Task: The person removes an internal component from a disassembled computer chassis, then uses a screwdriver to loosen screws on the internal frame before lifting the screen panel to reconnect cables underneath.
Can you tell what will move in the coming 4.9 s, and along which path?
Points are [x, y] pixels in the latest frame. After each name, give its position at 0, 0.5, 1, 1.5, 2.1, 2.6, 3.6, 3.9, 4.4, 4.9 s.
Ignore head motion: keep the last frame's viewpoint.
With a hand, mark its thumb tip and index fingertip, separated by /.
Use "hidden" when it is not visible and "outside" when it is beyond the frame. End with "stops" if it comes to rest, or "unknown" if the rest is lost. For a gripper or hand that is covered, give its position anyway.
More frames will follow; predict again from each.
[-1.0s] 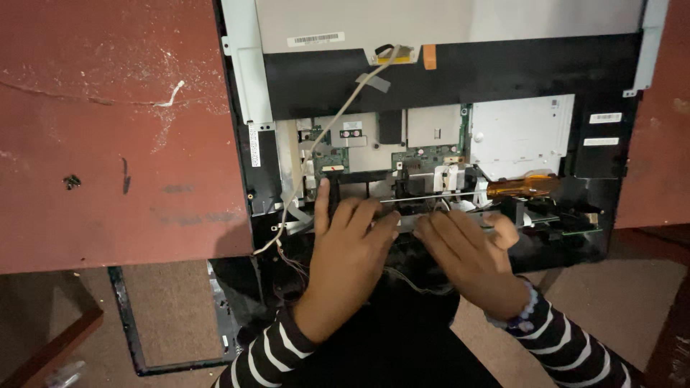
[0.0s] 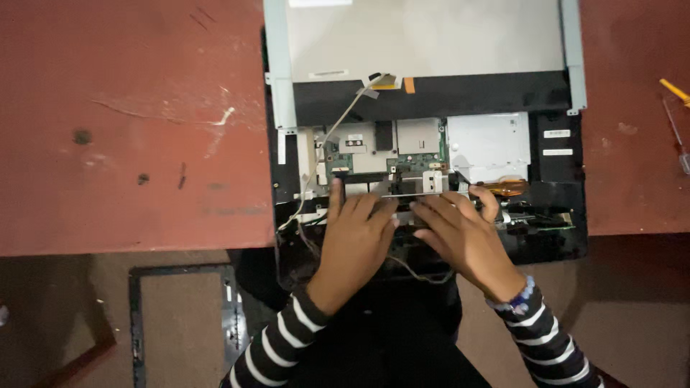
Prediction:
silver LCD screen panel: [423, 48] [423, 48] [423, 48] [410, 42] [500, 57] [502, 75] [465, 86] [487, 73] [501, 79] [494, 79]
bundle of thin wires: [423, 276] [423, 276] [577, 285] [578, 213] [554, 299] [579, 264] [579, 264] [598, 260] [617, 275] [637, 302]
left hand: [396, 222]/[395, 205] [295, 278]/[288, 248] outside outside outside outside [670, 54]/outside [676, 52]/outside outside [683, 62]/outside
right hand: [418, 231]/[417, 207] [385, 287]/[376, 261] [558, 229]/[526, 197] [573, 251]/[556, 238] [665, 314]/[630, 284] [596, 193]/[603, 168] [581, 303]/[615, 296] [609, 269]/[634, 255] [618, 257]/[650, 239] outside

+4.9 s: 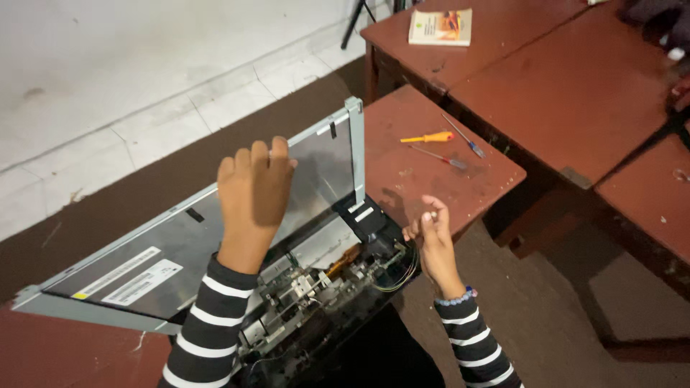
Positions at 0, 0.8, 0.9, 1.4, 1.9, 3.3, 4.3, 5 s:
silver LCD screen panel: [224, 224] [233, 254] [232, 257] [233, 257] [232, 256] [257, 226] [259, 218] [277, 293]
bundle of thin wires: [403, 269] [370, 214] [371, 216] [371, 214] [372, 206] [371, 189] [354, 214] hidden
left hand: [290, 169]/[275, 142] [309, 183]/[295, 177] [308, 183]/[295, 180] [308, 182]/[296, 177] [300, 180]/[296, 177] [51, 343]/[141, 302] [63, 327]/[135, 304] outside/[112, 377]
right hand: [424, 214]/[422, 196] [388, 142]/[390, 142] [386, 141]/[388, 141] [386, 142]/[389, 144] [385, 142]/[387, 141] [395, 131]/[385, 119] [259, 377]/[256, 373] [297, 369]/[296, 367]

